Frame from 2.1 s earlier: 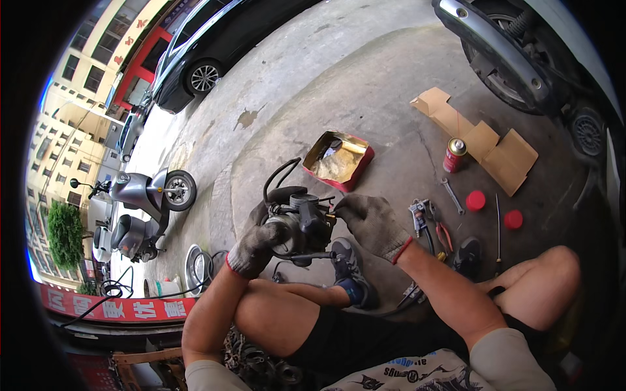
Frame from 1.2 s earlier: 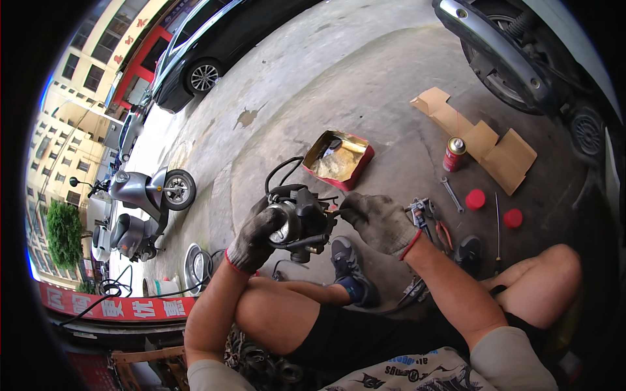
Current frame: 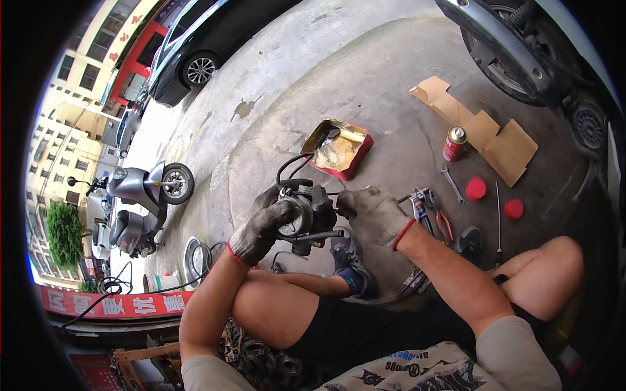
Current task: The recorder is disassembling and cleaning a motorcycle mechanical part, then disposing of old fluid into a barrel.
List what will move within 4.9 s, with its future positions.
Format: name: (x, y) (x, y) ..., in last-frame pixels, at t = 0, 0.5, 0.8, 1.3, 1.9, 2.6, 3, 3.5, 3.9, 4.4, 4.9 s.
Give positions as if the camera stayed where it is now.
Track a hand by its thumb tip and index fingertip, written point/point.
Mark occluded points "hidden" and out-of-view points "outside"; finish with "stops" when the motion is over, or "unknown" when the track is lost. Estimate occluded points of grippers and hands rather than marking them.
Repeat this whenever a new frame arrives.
carburetor with black hoses: (305, 212) (300, 209) (306, 211) (296, 203) (306, 211) (300, 207) (311, 218) (310, 210) (304, 217) (314, 234) (306, 219)
left hand: (288, 201)/(305, 184) (277, 196)/(299, 184) (283, 203)/(307, 182) (264, 188)/(289, 187) (284, 201)/(306, 182) (268, 190)/(299, 181) (298, 218)/(315, 187) (290, 208)/(308, 178) (284, 211)/(309, 186) (299, 239)/(316, 197) (289, 221)/(305, 185)
right hand: (349, 209)/(346, 206) (355, 195)/(349, 187) (351, 197)/(350, 197) (352, 201)/(352, 186) (348, 210)/(350, 207) (347, 208)/(349, 202) (348, 215)/(351, 209) (344, 206)/(349, 204) (346, 215)/(347, 210) (342, 230)/(347, 226) (340, 214)/(342, 213)

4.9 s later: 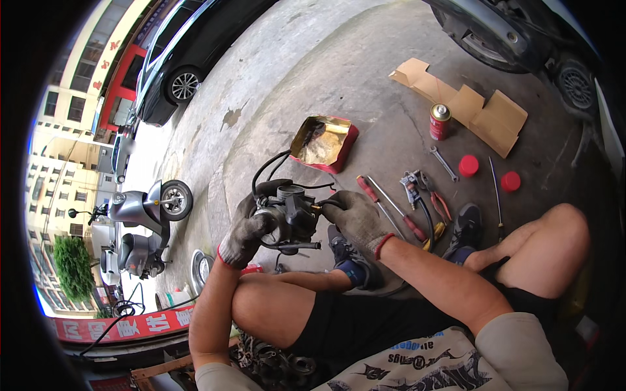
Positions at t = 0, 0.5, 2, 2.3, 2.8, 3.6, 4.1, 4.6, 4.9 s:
carburetor with black hoses: (289, 217) (286, 221) (290, 219) (296, 221) (289, 216) (281, 208) (282, 203) (274, 196) (257, 194)
left hand: (269, 221)/(286, 184) (262, 221)/(292, 192) (268, 218)/(291, 188) (281, 226)/(296, 189) (267, 218)/(287, 188) (258, 200)/(284, 182) (267, 192)/(289, 189) (256, 183)/(282, 183) (239, 181)/(264, 180)
right hand: (326, 209)/(329, 207) (336, 218)/(331, 212) (329, 215)/(331, 211) (328, 220)/(331, 219) (325, 212)/(324, 215) (350, 182)/(350, 171) (353, 175)/(350, 163) (364, 165)/(363, 156) (375, 157)/(374, 153)

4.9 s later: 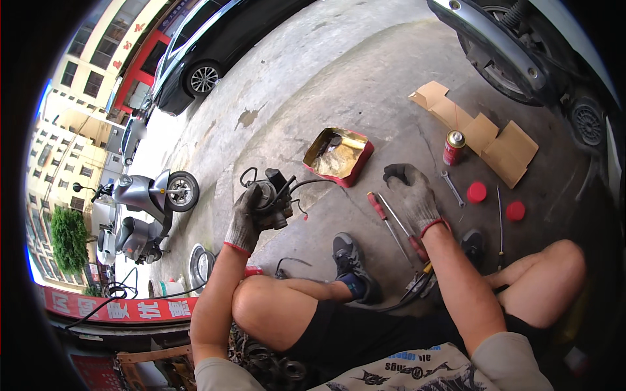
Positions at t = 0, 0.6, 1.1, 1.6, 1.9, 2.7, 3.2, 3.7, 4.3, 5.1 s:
carburetor with black hoses: (271, 200) (293, 230) (309, 239) (311, 246) (314, 243) stops
small metal fitting: hidden (413, 284) (413, 284) (413, 284) (415, 278) (398, 244) (331, 257) (303, 249) (292, 245) hidden
left hand: (255, 185)/(278, 186) (292, 226)/(282, 225) (320, 237)/(306, 234) (294, 250)/(279, 247) (304, 251)/(287, 247) (318, 248)/(306, 243) (315, 259)/(320, 256) (308, 248)/(303, 248) (295, 246)/(290, 245) (329, 234)/(330, 233)
right hand: (389, 178)/(388, 174) (413, 203)/(412, 200) (430, 286)/(430, 280) (423, 281)/(433, 280) (424, 279)/(434, 276) (399, 246)/(412, 245) (341, 255)/(346, 248) (341, 261)/(341, 258) (378, 226)/(378, 223) (368, 144)/(376, 145)

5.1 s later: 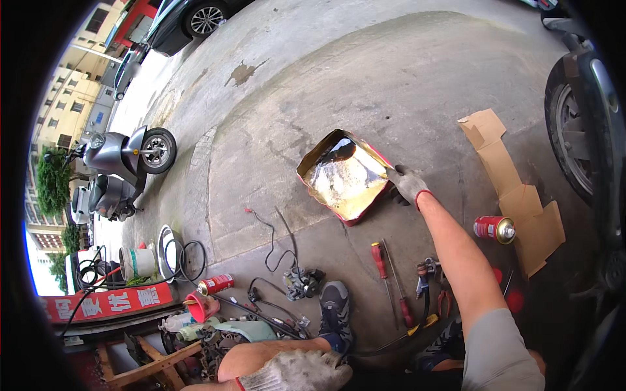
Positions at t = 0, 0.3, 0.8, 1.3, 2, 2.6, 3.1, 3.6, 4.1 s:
red and gold square tin tray: (345, 176) (346, 178) (329, 182) (67, 74) (125, 24) (147, 14) (149, 31) (142, 60) (126, 87)
small metal fitting: hidden hidden hidden hidden hidden hidden (132, 136) (145, 119) (130, 121)
left hand: (329, 387)/(329, 378) (367, 345)/(366, 337) (356, 377)/(360, 361) (154, 352)/(161, 341) (127, 262)/(134, 265) (135, 174)/(138, 185) (131, 130)/(132, 133) (145, 117)/(146, 121) (130, 121)/(131, 123)
right hand: (390, 172)/(397, 169) (388, 182)/(388, 180) (433, 213)/(444, 199) unknown

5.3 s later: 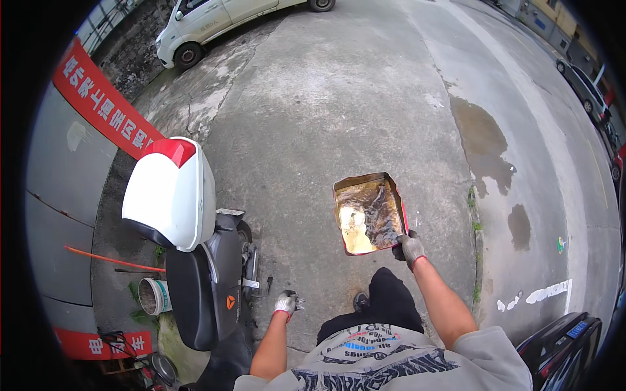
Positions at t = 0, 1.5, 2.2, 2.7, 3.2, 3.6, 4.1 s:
red and gold square tin tray: (371, 213) (227, 68) (184, 71) (158, 80) (139, 96) (123, 112) (107, 130)
small metal fitting: (298, 304) (229, 120) (197, 101) (167, 106) hidden hidden hidden
left hand: (299, 292)/(301, 292) (226, 118)/(227, 122) (193, 103)/(195, 104) (163, 107)/(165, 110) (160, 110)/(162, 111) (122, 131)/(124, 131) (117, 141)/(117, 142)
right hand: (403, 236)/(405, 232) (243, 62)/(243, 65) (194, 61)/(195, 63) (167, 71)/(168, 73) (144, 87)/(145, 89) (128, 102)/(129, 103) (110, 122)/(111, 123)

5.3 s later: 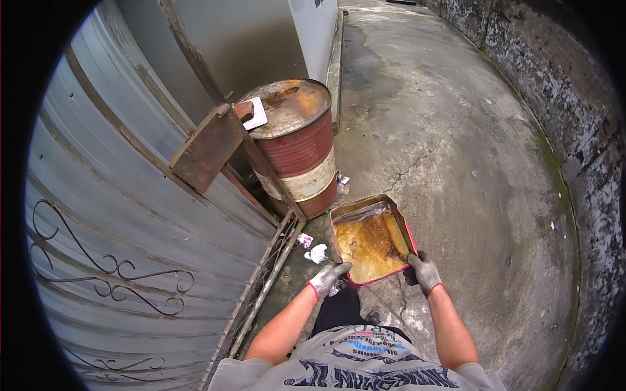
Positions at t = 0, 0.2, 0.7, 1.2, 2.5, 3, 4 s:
red and gold square tin tray: (372, 240) (370, 190) (356, 106) (326, 76) (276, 78) (258, 84) (234, 90)
small metal fitting: (337, 285) (343, 234) (312, 145) (254, 149) hidden hidden hidden
white square tile: (254, 114) (254, 114) (254, 114) (247, 115) (280, 131) stops
red brick piece: (244, 111) (244, 111) (244, 111) (239, 119) (275, 132) stops
left hand: (349, 264)/(353, 271) (350, 212)/(356, 221) (302, 129)/(303, 132) (241, 144)/(245, 144) (283, 158)/(285, 167) (317, 209)/(321, 210) (345, 227)/(348, 226)
right hand: (411, 257)/(409, 255) (410, 204)/(411, 205) (392, 100)/(390, 105) (354, 62)/(352, 68) (285, 53)/(286, 58) (255, 58)/(260, 62) (219, 74)/(220, 69)

